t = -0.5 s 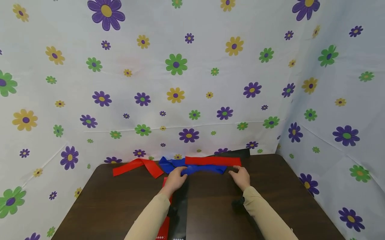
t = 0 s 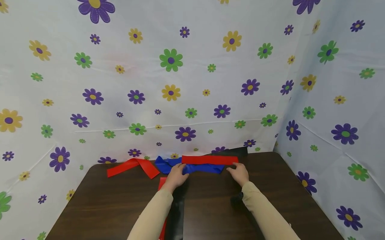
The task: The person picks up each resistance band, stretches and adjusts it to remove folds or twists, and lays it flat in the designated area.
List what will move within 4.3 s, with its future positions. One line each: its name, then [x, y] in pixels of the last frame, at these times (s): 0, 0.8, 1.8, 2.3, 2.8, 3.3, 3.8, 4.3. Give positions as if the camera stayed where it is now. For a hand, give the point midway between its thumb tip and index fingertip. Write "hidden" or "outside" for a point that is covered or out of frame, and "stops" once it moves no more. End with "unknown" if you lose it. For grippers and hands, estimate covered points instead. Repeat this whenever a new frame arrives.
red resistance band: [210, 160] [210, 159] [213, 167] [214, 176] [211, 182] [206, 187] [206, 184] [206, 181]
left hand: [187, 171] [188, 169] [188, 160] [188, 167] [182, 174] [174, 186] stops
right hand: [231, 167] [231, 166] [240, 168] [240, 173] [241, 177] [239, 181] stops

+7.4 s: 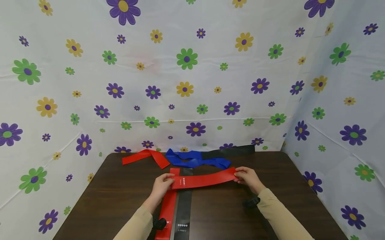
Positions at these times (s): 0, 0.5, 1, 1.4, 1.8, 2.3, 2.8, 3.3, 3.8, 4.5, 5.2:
red resistance band: [204, 181] [202, 181] [200, 183] [201, 186] [203, 189] [205, 194] [204, 195] [203, 195] [202, 195] stops
left hand: [173, 179] [171, 184] [169, 188] [172, 194] [177, 209] [183, 220] [189, 228] [194, 233] [195, 235] stops
right hand: [236, 174] [233, 171] [229, 170] [228, 170] [226, 168] [220, 166] [215, 164] [210, 164] [207, 165] [204, 168] [203, 169]

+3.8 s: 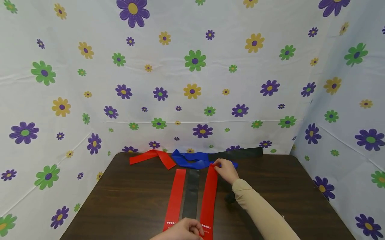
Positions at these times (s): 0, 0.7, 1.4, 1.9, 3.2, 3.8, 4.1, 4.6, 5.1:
left hand: [202, 238] [202, 239] [201, 239] [202, 239] [203, 239] [204, 239] [204, 233] [200, 204] [195, 199]
right hand: [214, 167] [210, 170] [209, 171] [209, 173] [209, 176] [208, 176] [202, 175] [192, 175] [191, 174]

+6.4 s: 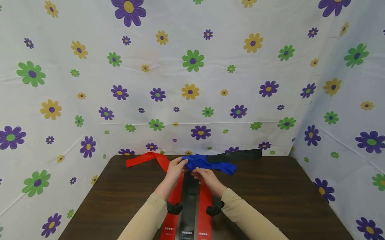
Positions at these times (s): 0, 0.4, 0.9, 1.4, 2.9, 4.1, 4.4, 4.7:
blue resistance band: [194, 161] [199, 162] [206, 168] [211, 180] [205, 204] [201, 206] stops
left hand: [188, 160] [197, 166] [196, 186] [194, 202] [179, 216] stops
right hand: [193, 171] [199, 159] [213, 155] [227, 167] [229, 193] [207, 194] [210, 198] [212, 194]

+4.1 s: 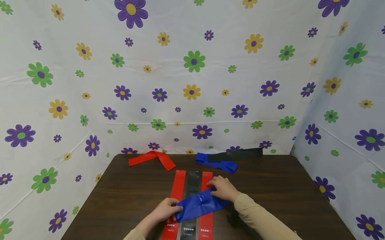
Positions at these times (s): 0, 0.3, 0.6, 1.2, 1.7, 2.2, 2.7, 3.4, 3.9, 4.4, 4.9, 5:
blue resistance band: [203, 204] [203, 205] [205, 206] [209, 199] [208, 191] [211, 182] [210, 185] [214, 206] [212, 208] [208, 209] [209, 212] [209, 212]
left hand: [181, 213] [181, 213] [182, 211] [188, 206] [212, 223] [216, 197] [195, 187] [183, 184] [179, 183] [176, 186] [176, 191] [176, 191]
right hand: [209, 192] [212, 195] [213, 192] [209, 170] [208, 162] [209, 163] [230, 177] [245, 205] [244, 209] [241, 217] [240, 223] [240, 224]

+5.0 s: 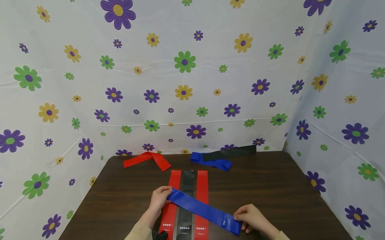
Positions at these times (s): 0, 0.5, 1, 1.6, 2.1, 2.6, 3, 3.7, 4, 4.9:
blue resistance band: [204, 211] [204, 211] [204, 211] [203, 210] [205, 211] [206, 210] [205, 203] [204, 203] [206, 205] [211, 206]
left hand: [171, 191] [170, 191] [171, 191] [168, 189] [170, 192] [173, 192] [172, 184] [174, 180] [176, 180] [186, 171]
right hand: [234, 221] [234, 221] [237, 225] [237, 222] [236, 220] [239, 222] [237, 221] [236, 226] [236, 228] [236, 239]

